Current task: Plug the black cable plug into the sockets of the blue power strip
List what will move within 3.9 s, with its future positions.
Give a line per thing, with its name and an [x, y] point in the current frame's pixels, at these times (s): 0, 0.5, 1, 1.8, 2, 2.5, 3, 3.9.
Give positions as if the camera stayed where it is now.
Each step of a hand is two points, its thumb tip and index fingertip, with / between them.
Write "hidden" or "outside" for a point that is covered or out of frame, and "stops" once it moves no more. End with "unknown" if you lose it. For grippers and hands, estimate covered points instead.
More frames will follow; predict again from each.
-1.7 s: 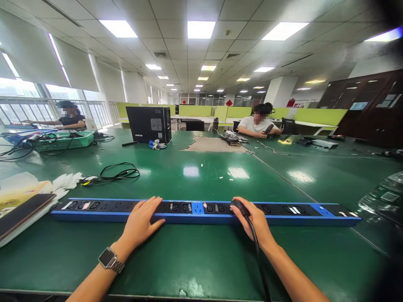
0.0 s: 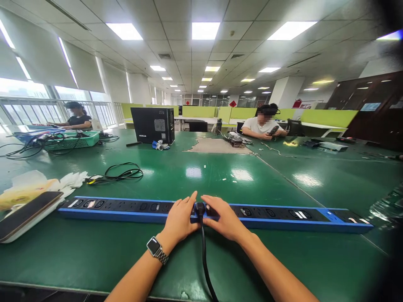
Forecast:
black cable plug: [200, 209] [242, 203] [239, 211] [164, 207] [166, 208] [196, 200] [200, 208] [164, 205]
left hand: [197, 219]/[199, 194] [198, 219]/[195, 193] [222, 218]/[222, 200] [162, 209]/[170, 200] [161, 212]/[170, 198] [164, 219]/[163, 189] [182, 215]/[183, 195] [168, 209]/[167, 201]
right hand: [202, 218]/[198, 198] [240, 207]/[238, 196] [237, 219]/[242, 199] [228, 219]/[235, 203] [191, 217]/[193, 200] [193, 202]/[192, 193] [203, 219]/[208, 196] [213, 223]/[221, 205]

